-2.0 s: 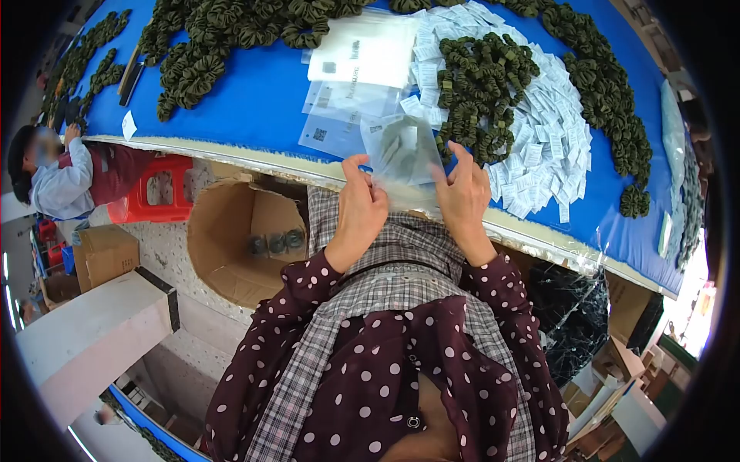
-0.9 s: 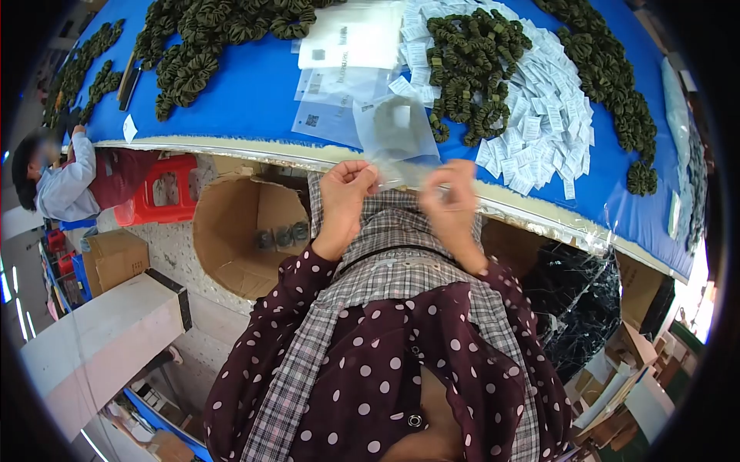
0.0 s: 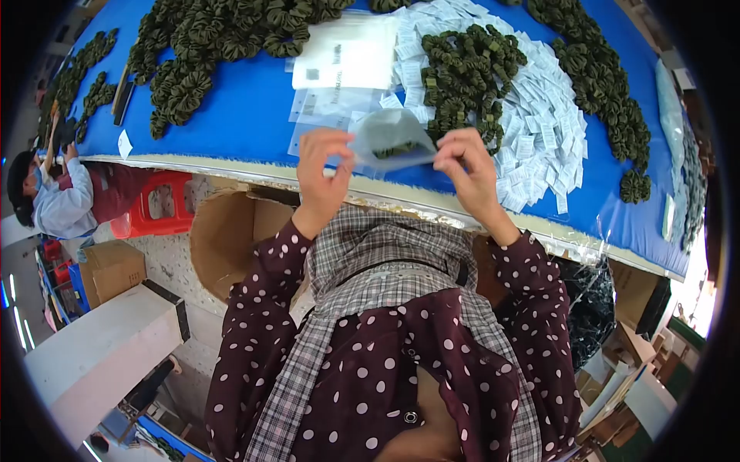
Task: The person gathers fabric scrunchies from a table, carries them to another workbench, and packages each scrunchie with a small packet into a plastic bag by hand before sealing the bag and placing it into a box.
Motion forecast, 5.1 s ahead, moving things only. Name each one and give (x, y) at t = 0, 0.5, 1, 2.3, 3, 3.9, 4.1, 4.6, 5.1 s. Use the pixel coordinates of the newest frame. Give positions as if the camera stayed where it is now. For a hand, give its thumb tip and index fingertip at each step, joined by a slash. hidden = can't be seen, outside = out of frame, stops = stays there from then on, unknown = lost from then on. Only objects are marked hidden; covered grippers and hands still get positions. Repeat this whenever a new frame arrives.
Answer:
clear plastic bag with scrunchie: (391, 139) (384, 137) (382, 161) (254, 260) hidden hidden hidden hidden hidden
large green scrunchie: hidden hidden hidden (193, 92) (189, 95) (365, 151) (386, 168) (401, 150) (389, 161)
small white packet: hidden hidden hidden (416, 113) hidden (374, 146) (388, 172) (402, 149) (400, 146)
left hand: (354, 157)/(351, 155) (345, 156)/(339, 154) (349, 183)/(346, 190) (232, 248)/(224, 217) (205, 88)/(193, 84) (359, 151)/(355, 131) (382, 170)/(374, 148) (371, 162)/(369, 152) (355, 145)/(351, 144)
right hand: (433, 165)/(430, 159) (428, 146)/(430, 145) (429, 175)/(432, 175) (438, 147)/(442, 136) (393, 116)/(391, 109) (390, 148)/(393, 143) (401, 166)/(404, 158) (412, 150)/(418, 127) (403, 166)/(401, 137)

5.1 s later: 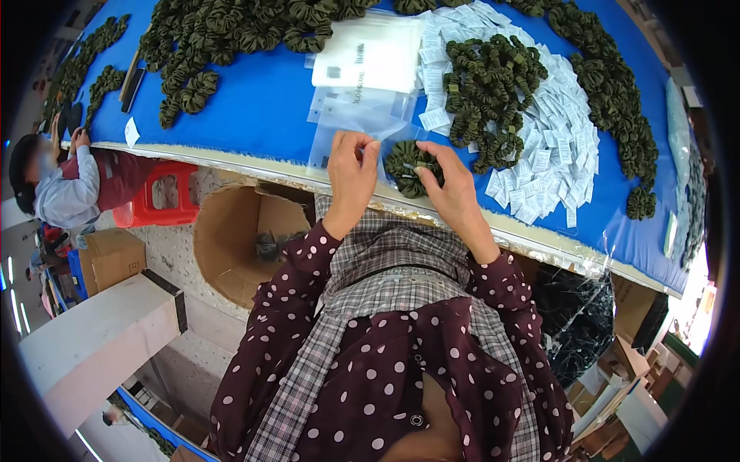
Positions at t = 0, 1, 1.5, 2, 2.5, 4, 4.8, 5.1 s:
clear plastic bag: (361, 133) (392, 123) (388, 123) (395, 118) (399, 115) (418, 137) (408, 157) (418, 156)
large green scrunchie: (412, 167) (421, 156) (423, 152) (411, 126) (409, 111) (415, 124) (406, 146) (413, 145)
small white packet: (420, 152) (417, 146) (420, 143) (414, 124) (407, 103) hidden hidden (408, 145)
left hand: (375, 148)/(371, 147) (385, 175)/(390, 152) (383, 163)/(386, 139) (376, 139)/(378, 121) (376, 127)/(375, 111) (387, 165)/(382, 139) (391, 190)/(385, 175) (392, 194)/(392, 188)
right hand: (423, 173)/(424, 143) (430, 147)/(448, 125) (428, 162)/(447, 124) (428, 132)/(449, 98) (428, 118)/(442, 97) (429, 137)/(447, 115) (414, 177)/(414, 142) (409, 197)/(406, 186)

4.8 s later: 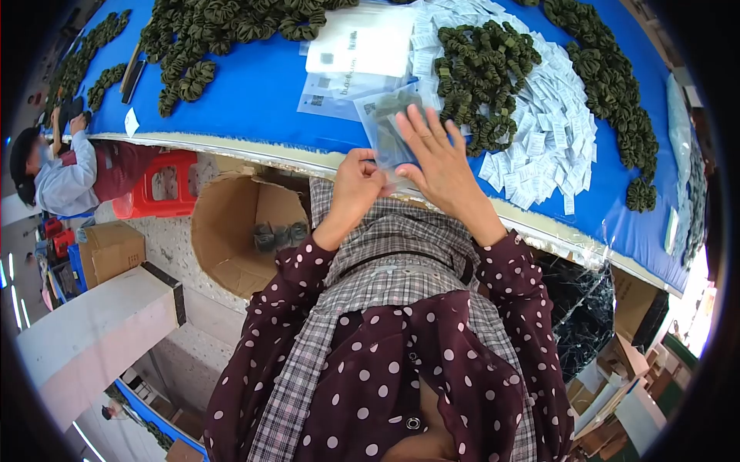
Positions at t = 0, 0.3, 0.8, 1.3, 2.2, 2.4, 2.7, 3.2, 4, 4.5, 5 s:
clear plastic bag: (391, 127) (401, 127) (405, 134) (409, 146) (399, 146) (399, 149) (397, 152) (399, 145) hidden hidden hidden
large green scrunchie: (395, 125) (402, 124) (403, 127) (409, 141) (401, 141) (400, 144) (399, 148) (402, 142) hidden hidden hidden
small white packet: hidden (399, 126) (400, 131) (406, 148) (395, 151) (396, 157) (395, 160) (395, 152) hidden hidden hidden
large green scrunchie: hidden hidden hidden hidden (199, 75) (199, 75) (199, 75) (199, 75) (200, 71) (314, 86) (409, 120)
left hand: (382, 172)/(377, 157) (383, 176)/(383, 170) (377, 175)/(378, 171) (369, 188)/(377, 181) (364, 174)/(363, 172) (363, 174)/(361, 173) (364, 173)/(359, 172) (388, 173)/(381, 144) (214, 79)/(196, 70) (290, 93)/(301, 97) (386, 119)/(395, 114)
right hand: (404, 158)/(403, 122) (400, 177)/(396, 166) (513, 201)/(514, 195) (488, 207)/(476, 194) (443, 170)/(442, 172) (439, 165)/(438, 168) (431, 167)/(432, 164) (414, 180)/(427, 151) (424, 105)/(428, 102) (461, 113)/(466, 108) (459, 124)/(461, 123)

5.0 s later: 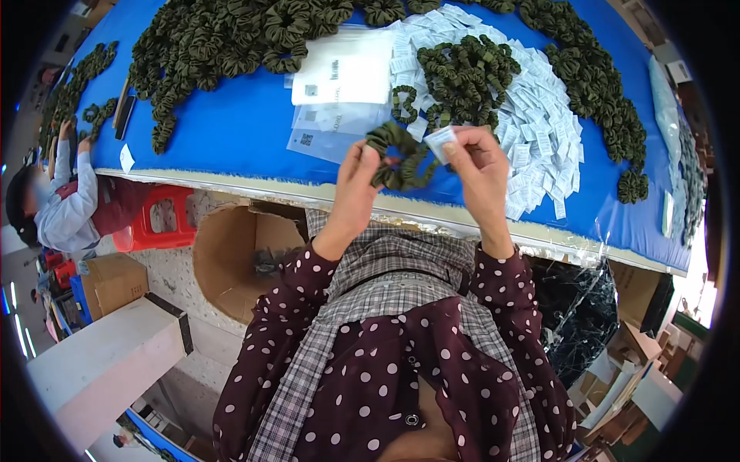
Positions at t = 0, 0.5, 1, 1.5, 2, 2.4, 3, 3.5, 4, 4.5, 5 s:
clear plastic bag: (333, 139) (333, 139) (329, 148) (323, 149) (334, 138) (360, 127) (363, 136) (375, 152) (371, 163) (374, 175) (376, 174)
large green scrunchie: (391, 156) (391, 181) (396, 145) (390, 152) (385, 161) (399, 166) (396, 161) (376, 149) (370, 159) (372, 173) (373, 172)
small white packet: (441, 143) (403, 171) (397, 139) (391, 147) (381, 158) (390, 153) (391, 142) (375, 140) (375, 152) (375, 163) (372, 160)
left hand: (372, 151)/(380, 144) (398, 178)/(395, 161) (365, 164)/(363, 151) (364, 155)/(359, 151) (370, 156)/(365, 154) (355, 171)/(348, 154) (375, 181)/(362, 152) (370, 198)/(354, 170) (370, 206)/(350, 179) (363, 217)/(362, 210) (358, 204)/(359, 204)
right hand: (441, 149)/(444, 148) (405, 176)/(410, 177) (403, 141)/(410, 127) (398, 150)/(406, 132) (382, 153)/(384, 119) (393, 160)/(407, 124) (406, 165)/(424, 138) (402, 170)/(419, 140) (374, 201)/(365, 169) (375, 221)/(370, 215) (391, 220)/(393, 215)

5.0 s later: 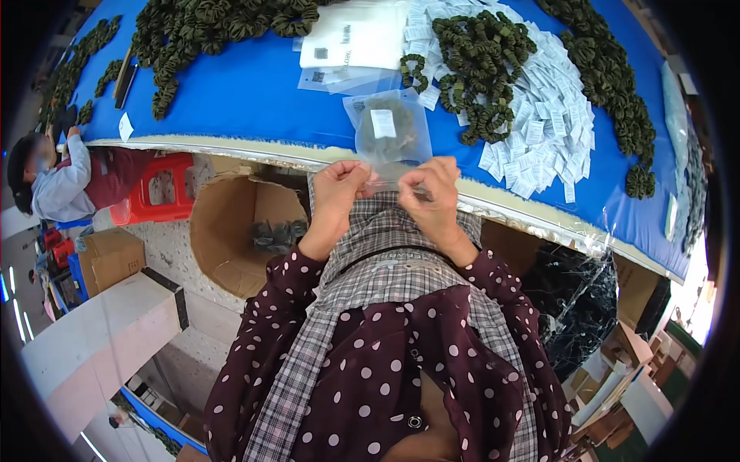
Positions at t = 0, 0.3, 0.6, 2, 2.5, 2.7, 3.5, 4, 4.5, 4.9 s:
clear plastic bag: (388, 132) (387, 130) (387, 132) (407, 130) (403, 145) (405, 144) (262, 244) hidden hidden hidden
large green scrunchie: (386, 128) (386, 128) (384, 129) (407, 127) (403, 139) (406, 140) (266, 240) hidden hidden hidden
small white packet: (383, 124) (383, 123) (382, 124) (403, 124) (401, 146) (399, 147) hidden hidden hidden hidden
large green scrunchie: hidden hidden hidden hidden hidden hidden (295, 15) (295, 15) (291, 8) (341, 63)
small white packet: hidden hidden hidden (430, 97) (430, 97) (430, 97) (430, 97) (428, 82) (405, 78) (423, 89)
left hand: (365, 168)/(366, 169) (365, 171)/(366, 173) (365, 170)/(366, 172) (374, 151)/(368, 149) (368, 166)/(362, 168) (365, 159)/(357, 151) (263, 222)/(270, 193) (368, 73)/(374, 47) outside (325, 65)/(333, 41)
right hand: (400, 186)/(402, 181) (389, 184)/(387, 181) (379, 190)/(376, 189) (451, 159)/(454, 158) (437, 162)/(442, 162) (441, 161)/(447, 149) (429, 98)/(432, 84) (419, 83)/(431, 73) (408, 79)/(412, 70) (418, 89)/(430, 80)

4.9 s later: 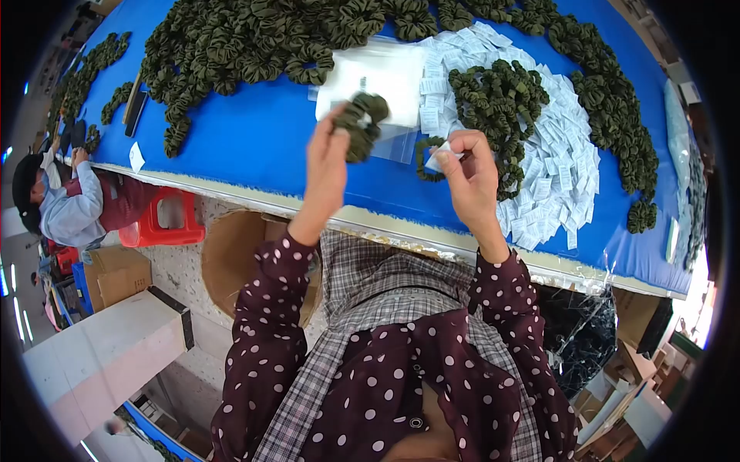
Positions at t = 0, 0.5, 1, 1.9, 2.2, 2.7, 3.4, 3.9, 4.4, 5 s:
clear plastic bag: (387, 147) (387, 147) (369, 164) (358, 163) (363, 158) (403, 169) (401, 183) (412, 191) (412, 199) (420, 201)
large green scrunchie: (360, 125) (417, 206) (441, 177) (409, 193) (408, 189) (407, 174) (405, 178) (408, 179) (407, 187) (413, 191)
small white packet: (441, 158) (431, 198) (458, 166) (408, 181) (407, 171) (416, 168) (420, 163) (425, 169) (423, 173) (432, 182)
thin green scrunchie: (431, 158) (427, 207) hidden hidden hidden hidden hidden hidden hidden hidden
left hand: (346, 132)/(353, 103) (416, 206)/(418, 187) (402, 185)/(400, 166) (392, 182)/(388, 180) (388, 199)/(391, 190) (389, 209)/(378, 181) (391, 230)/(381, 203) (383, 232)/(383, 223) (389, 226)/(388, 222) (382, 239)/(390, 236)
right hand: (436, 161)/(448, 152) (428, 198)/(433, 181) (455, 165)/(460, 153) (407, 175)/(415, 155) (403, 174)/(414, 144) (421, 197)/(442, 160) (414, 213)/(423, 174) (393, 238)/(390, 231) (446, 247)/(450, 242) (479, 248)/(473, 241)

